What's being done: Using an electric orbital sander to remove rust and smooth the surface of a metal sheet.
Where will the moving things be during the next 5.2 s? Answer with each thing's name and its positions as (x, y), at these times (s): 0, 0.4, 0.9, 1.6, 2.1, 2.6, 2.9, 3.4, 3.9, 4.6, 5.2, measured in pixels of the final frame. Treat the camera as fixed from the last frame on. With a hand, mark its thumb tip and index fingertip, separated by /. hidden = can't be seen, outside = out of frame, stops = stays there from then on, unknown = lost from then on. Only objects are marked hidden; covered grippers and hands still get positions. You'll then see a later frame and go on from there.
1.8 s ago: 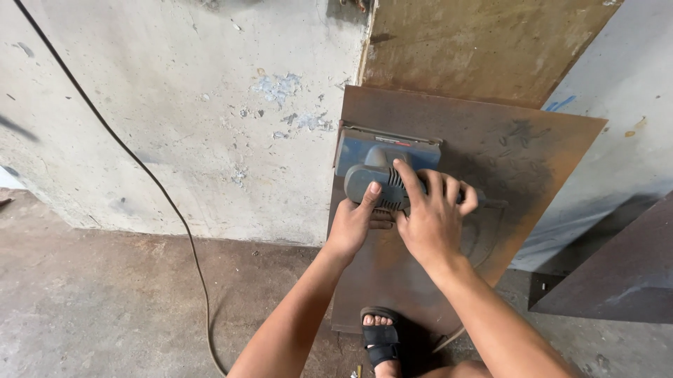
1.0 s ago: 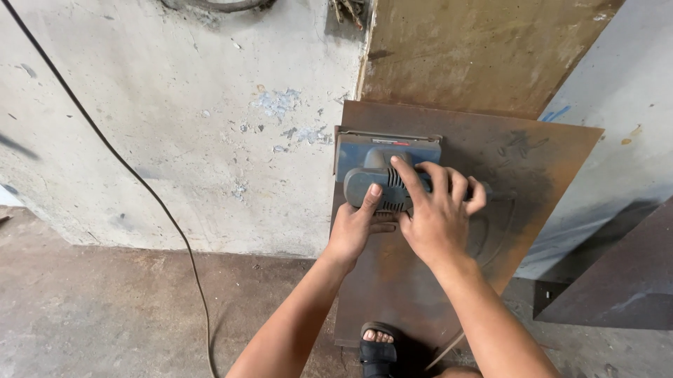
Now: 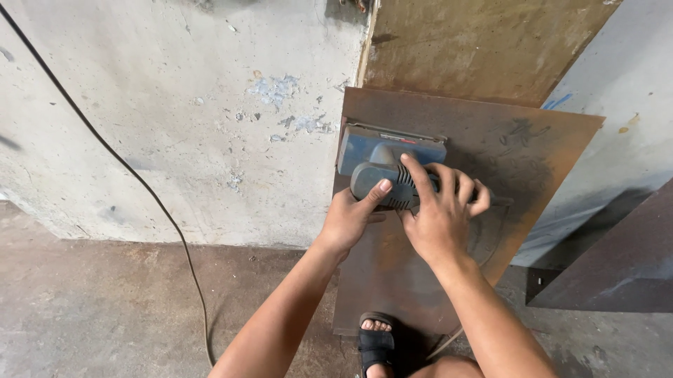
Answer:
blue-gray electric orbital sander: (392, 171) (389, 159) (391, 153) (392, 139) (397, 147) (394, 142) (396, 143) (397, 150) (398, 146) (392, 168) (380, 183)
left hand: (397, 174)/(379, 188) (385, 164)/(376, 179) (395, 158)/(384, 176) (391, 143)/(382, 162) (394, 158)/(385, 171) (396, 156)/(388, 172) (399, 152)/(391, 172) (400, 160)/(389, 182) (400, 158)/(388, 191) (388, 180)/(384, 204) (373, 196)/(370, 210)
right hand: (412, 209)/(407, 158) (410, 195)/(404, 143) (413, 190)/(405, 137) (414, 177)/(407, 121) (422, 187)/(410, 131) (415, 188)/(415, 132) (417, 188)/(416, 131) (421, 194)/(414, 138) (417, 195)/(422, 138) (412, 210)/(408, 158) (400, 224)/(390, 172)

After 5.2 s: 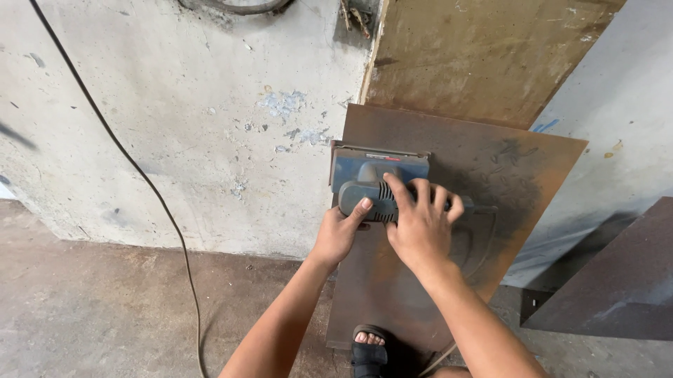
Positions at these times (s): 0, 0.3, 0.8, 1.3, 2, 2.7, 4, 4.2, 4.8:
blue-gray electric orbital sander: (379, 188) (383, 171) (390, 154) (382, 197) (379, 207) (378, 226) (388, 225) (389, 228) (406, 217)
left hand: (372, 199)/(369, 213) (380, 177)/(377, 197) (385, 158)/(381, 181) (378, 204)/(373, 219) (376, 216)/(371, 226) (375, 234)/(371, 241) (391, 232)/(383, 239) (391, 235)/(382, 241) (412, 225)/(400, 230)
right hand: (396, 228)/(388, 177) (402, 212)/(397, 162) (407, 195)/(404, 143) (396, 234)/(391, 187) (396, 241)/(388, 194) (396, 255)/(384, 214) (405, 257)/(394, 214) (407, 255)/(393, 215) (423, 250)/(417, 209)

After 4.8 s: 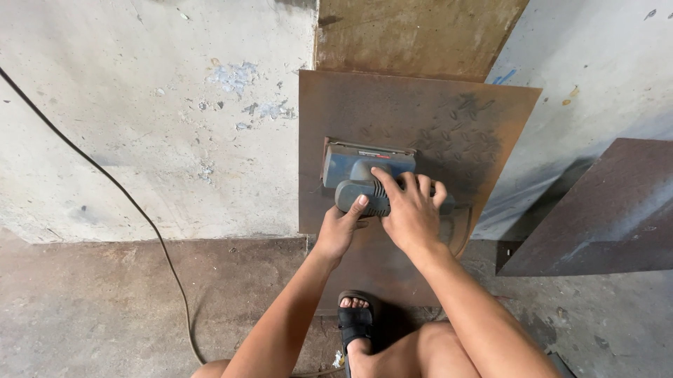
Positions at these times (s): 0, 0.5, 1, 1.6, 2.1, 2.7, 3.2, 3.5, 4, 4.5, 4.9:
blue-gray electric orbital sander: (369, 184) (390, 182) (412, 181) (400, 190) (406, 182) (408, 184) (399, 191) (405, 188) (404, 180) (390, 170) (370, 176)
left hand: (372, 190)/(365, 197) (395, 195)/(384, 203) (421, 199)/(410, 209) (405, 206)/(395, 217) (412, 199)/(400, 208) (414, 196)/(401, 220) (403, 210)/(392, 227) (411, 204)/(399, 223) (406, 196)/(395, 215) (392, 179)/(385, 198) (369, 182)/(362, 198)
right hand: (391, 215)/(380, 175) (412, 216)/(406, 175) (433, 215)/(434, 173) (415, 222)/(417, 182) (424, 218)/(426, 175) (425, 219)/(431, 176) (417, 227)/(421, 185) (424, 225)/(427, 181) (425, 215)/(425, 170) (406, 207)/(404, 161) (386, 212)/(382, 165)

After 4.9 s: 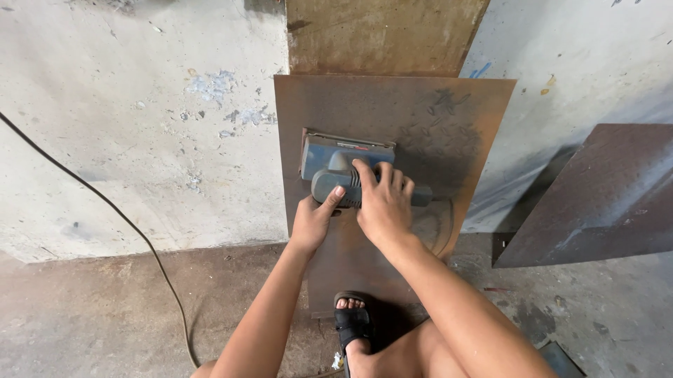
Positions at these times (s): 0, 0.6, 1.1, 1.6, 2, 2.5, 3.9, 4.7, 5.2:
blue-gray electric orbital sander: (347, 174) (353, 185) (381, 164) (384, 162) (372, 174) (363, 182) (352, 183) (364, 198) (364, 207)
left hand: (344, 180)/(341, 196) (355, 200)/(346, 216) (352, 196)/(340, 198) (253, 230)/(239, 234) (279, 240)/(264, 233) (282, 226)/(272, 209) (290, 234)/(278, 207) stops
right hand: (366, 209)/(358, 164) (362, 218)/(366, 176) (385, 200)/(409, 164) (382, 197)/(412, 164) (376, 209)/(392, 168) (369, 215)/(381, 174) (360, 216)/(368, 175) (374, 226)/(377, 188) (377, 234)/(372, 196)

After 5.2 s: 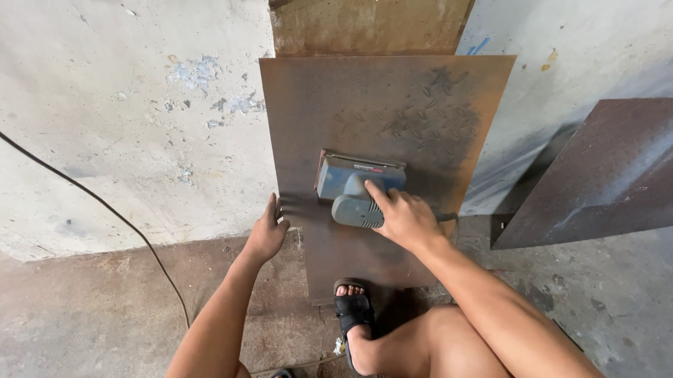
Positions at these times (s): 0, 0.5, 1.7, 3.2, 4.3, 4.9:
blue-gray electric orbital sander: (360, 194) (362, 191) (370, 190) (375, 206) (372, 217) (373, 207)
left hand: (285, 223)/(273, 196) (286, 224)/(273, 196) (286, 222)/(271, 200) (274, 222)/(258, 200) stops
right hand: (374, 221)/(368, 182) (374, 218)/(373, 180) (384, 221)/(383, 181) (394, 232)/(381, 197) (402, 240)/(372, 205) (395, 235)/(375, 197)

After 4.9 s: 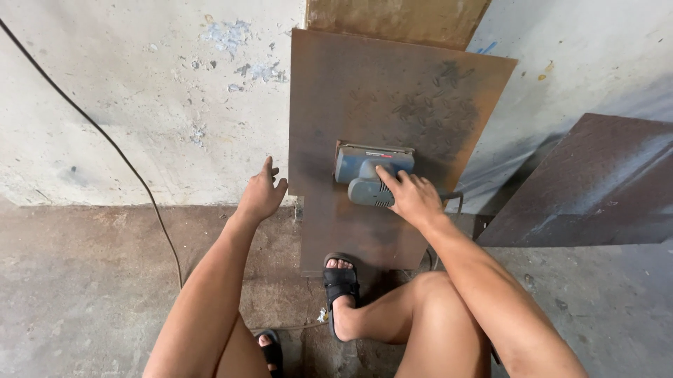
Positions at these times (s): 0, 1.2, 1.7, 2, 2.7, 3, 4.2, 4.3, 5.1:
blue-gray electric orbital sander: (374, 177) (364, 170) (365, 163) (376, 141) (368, 157) (379, 140) (326, 93) (323, 96) (342, 125)
left hand: (284, 182)/(269, 160) (284, 183)/(268, 161) (282, 185)/(266, 163) (285, 188)/(269, 164) (283, 187)/(268, 164) (287, 190)/(271, 166) (258, 195)/(242, 170) (257, 194)/(244, 169) (363, 205)/(346, 184)
right hand: (390, 205)/(378, 167) (379, 197)/(370, 160) (376, 191)/(375, 154) (381, 175)/(396, 136) (378, 186)/(382, 148) (382, 174)/(402, 138) (329, 131)/(355, 93) (326, 135)/(352, 96) (329, 148)/(369, 127)

